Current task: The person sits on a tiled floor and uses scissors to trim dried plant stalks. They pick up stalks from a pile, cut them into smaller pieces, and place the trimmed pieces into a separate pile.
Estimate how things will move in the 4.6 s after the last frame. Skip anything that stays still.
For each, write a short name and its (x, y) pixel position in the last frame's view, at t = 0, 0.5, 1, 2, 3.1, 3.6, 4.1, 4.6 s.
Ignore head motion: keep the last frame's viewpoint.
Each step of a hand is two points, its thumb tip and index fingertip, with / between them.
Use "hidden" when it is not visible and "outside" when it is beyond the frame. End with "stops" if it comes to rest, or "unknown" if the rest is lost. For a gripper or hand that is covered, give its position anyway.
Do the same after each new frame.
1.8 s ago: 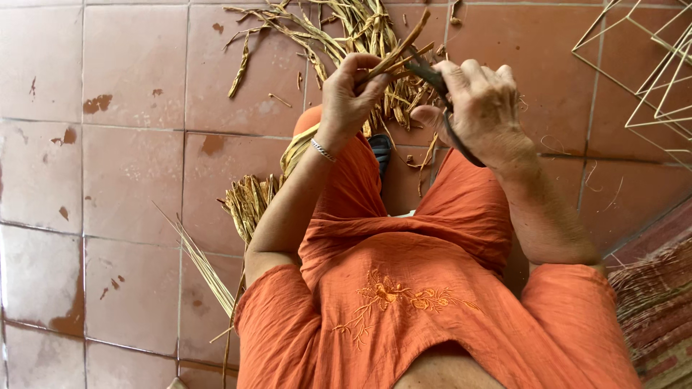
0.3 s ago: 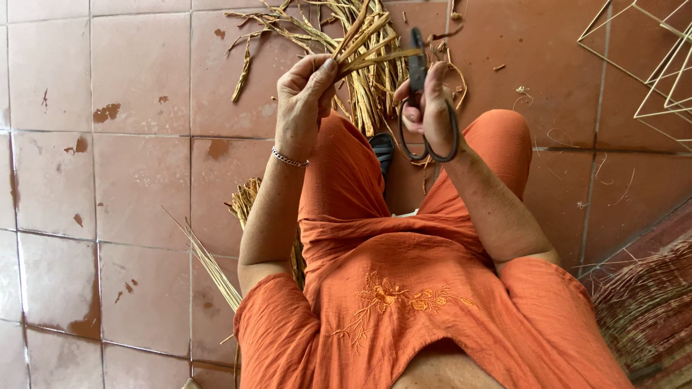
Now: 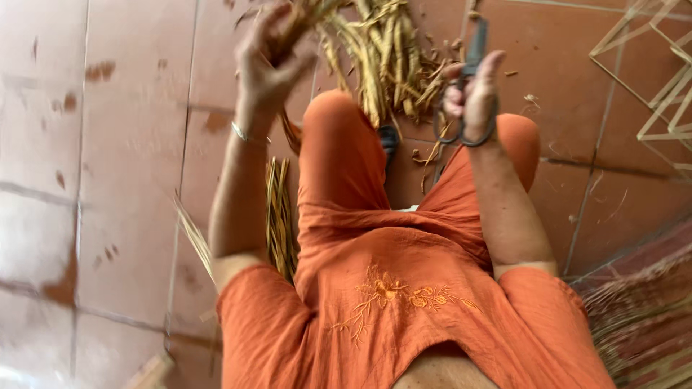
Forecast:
black metal scissors: (469, 78) (499, 80) (486, 93) (504, 64) (502, 42) (597, 66) (656, 108) (656, 107)
bunch of dried stalks: (285, 45) (178, 214) (267, 285) hidden hidden hidden hidden hidden
bunch of dried stalks: hidden hidden hidden hidden (378, 21) (507, 15) (575, 97) (546, 93)
left hand: (301, 48)/(289, 12) (139, 244)/(146, 235) (241, 331)/(251, 313) (314, 134)/(310, 140) (375, 13)/(379, 6) outside/(530, 2) (546, 124)/(554, 73) (543, 86)/(551, 82)
right hand: (504, 60)/(452, 79) (516, 56)/(483, 67) (482, 62)/(466, 65) (488, 52)/(491, 57) (482, 42)/(486, 36) (532, 66)/(596, 30) (611, 93)/(622, 76) (613, 89)/(644, 79)

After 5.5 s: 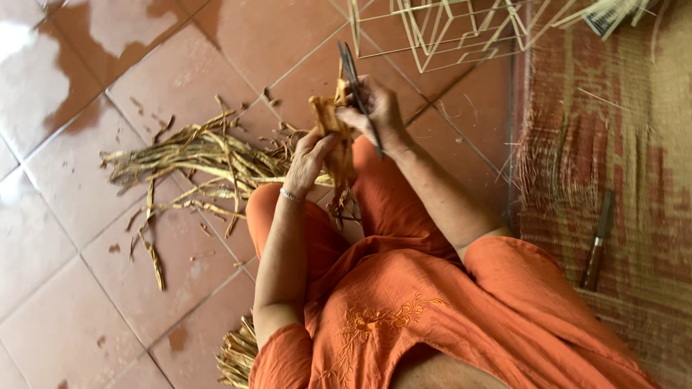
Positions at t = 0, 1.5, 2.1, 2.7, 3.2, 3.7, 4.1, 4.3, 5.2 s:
black metal scissors: (358, 97) (357, 102) (367, 115) (391, 77) (344, 88) (315, 136) (320, 158) (338, 124) (285, 180)
bunch of dried stalks: (336, 135) (316, 112) (333, 113) (292, 101) (310, 98) (268, 127) (236, 137) (185, 162) (268, 200)
left hand: (331, 134)/(339, 126) (320, 118)/(315, 110) (351, 118)/(345, 100) (272, 62)/(277, 62) unknown
right hand: (341, 111)/(346, 95) (333, 110)/(338, 95) (355, 123)/(347, 85) (372, 67)/(369, 63) (309, 96)/(303, 73) (307, 154)/(294, 142) (320, 175)/(303, 163) (329, 145)/(325, 135) (290, 189)/(275, 176)

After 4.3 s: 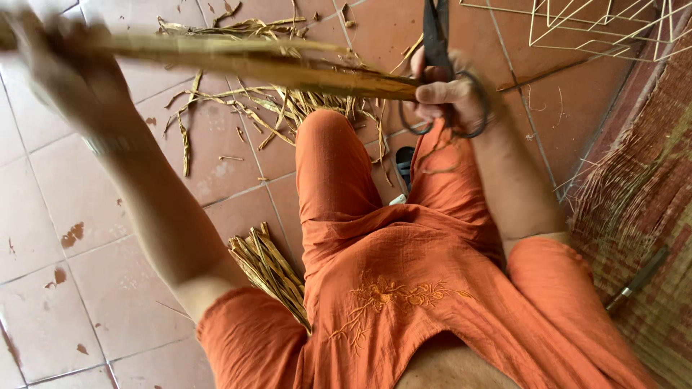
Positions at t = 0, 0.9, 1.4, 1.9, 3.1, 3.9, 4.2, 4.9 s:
black metal scissors: (438, 67) (356, 115) (559, 31) (483, 53) (388, 101) (445, 52) (459, 55) (424, 81)
bunch of dried stalks: (254, 63) (331, 131) (375, 83) (341, 48) (323, 50) (311, 64) (301, 56) (306, 55)
left hand: (40, 42)/(17, 34) (350, 148)/(303, 77) (380, 85)/(381, 79) (347, 51)/(354, 46) (342, 46)/(344, 49) (320, 66)/(323, 69) (310, 57)/(314, 43) (312, 58)/(315, 53)
right hand: (418, 89)/(417, 76) (357, 126)/(346, 107) (443, 54)/(445, 33) (487, 57)/(461, 44) (409, 86)/(367, 108) (477, 30)/(416, 53) (487, 44)/(429, 57) (441, 64)/(402, 90)

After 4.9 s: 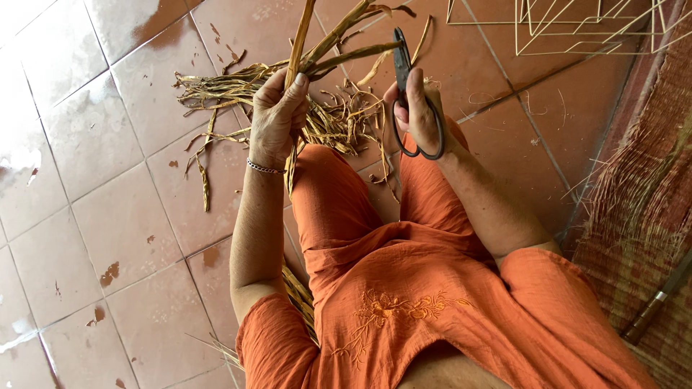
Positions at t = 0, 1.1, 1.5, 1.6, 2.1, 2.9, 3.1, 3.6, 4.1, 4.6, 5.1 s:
black metal scissors: (408, 91) (418, 92) (416, 91) (415, 92) (457, 75) (400, 92) (414, 81) (411, 85) (367, 99) (370, 101) (374, 102)
bunch of dried stalks: (296, 76) (296, 80) (301, 85) (302, 85) (281, 84) (307, 98) (301, 97) (262, 82) (276, 95) (284, 97) (274, 92)
left hand: (301, 78)/(304, 73) (302, 82)/(306, 80) (309, 87)/(313, 87) (309, 87)/(313, 86) (293, 84)/(292, 75) (319, 101)/(322, 93) (312, 98)/(316, 91) (277, 78)/(278, 64) (293, 100)/(294, 85) (297, 97)/(301, 87) (281, 86)/(288, 90)
right hand: (420, 73)/(389, 101) (426, 80)/(395, 84) (425, 79)/(397, 94) (430, 80)/(399, 100) (484, 60)/(436, 66) (411, 72)/(385, 100) (432, 59)/(399, 94) (433, 63)/(387, 86) (377, 79)/(349, 104) (388, 68)/(345, 111) (391, 80)/(355, 101)

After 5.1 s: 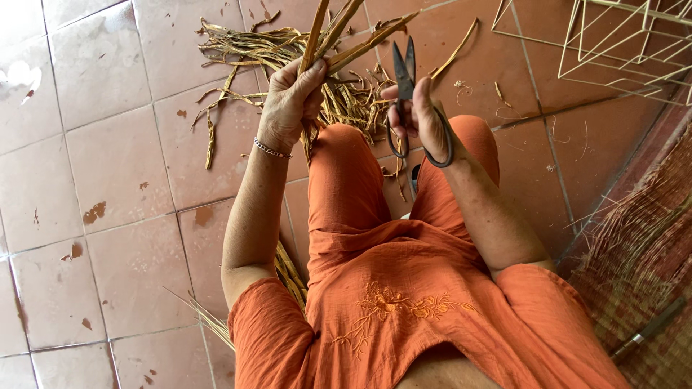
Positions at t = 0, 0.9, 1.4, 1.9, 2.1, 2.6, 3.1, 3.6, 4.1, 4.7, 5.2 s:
black metal scissors: (409, 99) (451, 111) (455, 124) (456, 127) (463, 111) (438, 121) (416, 120) (425, 118) (422, 93) (475, 67) (497, 73)
bunch of dried stalks: (310, 69) (228, 293) (202, 365) (291, 345) hidden hidden hidden hidden hidden hidden hidden
bunch of dried stalks: hidden hidden hidden hidden hidden hidden (315, 125) (314, 122) (347, 59) (422, 73) (433, 88)
right hand: (433, 81)/(386, 94) (474, 87)/(438, 110) (440, 97)/(453, 107) (447, 95)/(446, 106) (472, 87)/(449, 103) (448, 94)/(428, 119) (425, 98)/(402, 120) (427, 96)/(411, 113) (406, 96)/(405, 86) (445, 66)/(452, 52) (469, 66)/(478, 60)

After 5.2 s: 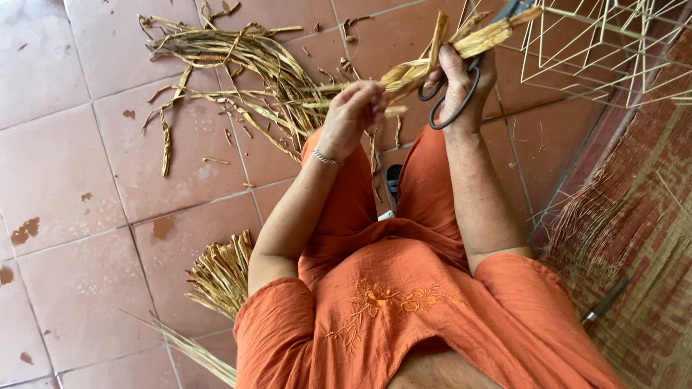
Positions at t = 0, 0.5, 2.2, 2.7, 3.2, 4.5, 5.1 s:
black metal scissors: (476, 59) (440, 72) (418, 89) (399, 96) (381, 65) (351, 132) (387, 124)
bunch of dried stalks: (409, 76) (408, 83) hidden hidden (353, 56) (328, 146) (305, 121)
left hand: (369, 86)/(379, 92) (387, 63)/(388, 46) unknown
right hand: (447, 51)/(455, 46) (406, 78)/(418, 68) (414, 85)/(404, 81) (396, 90)/(385, 89) (357, 63)/(357, 33) (336, 145)/(332, 138) (372, 123)/(365, 112)

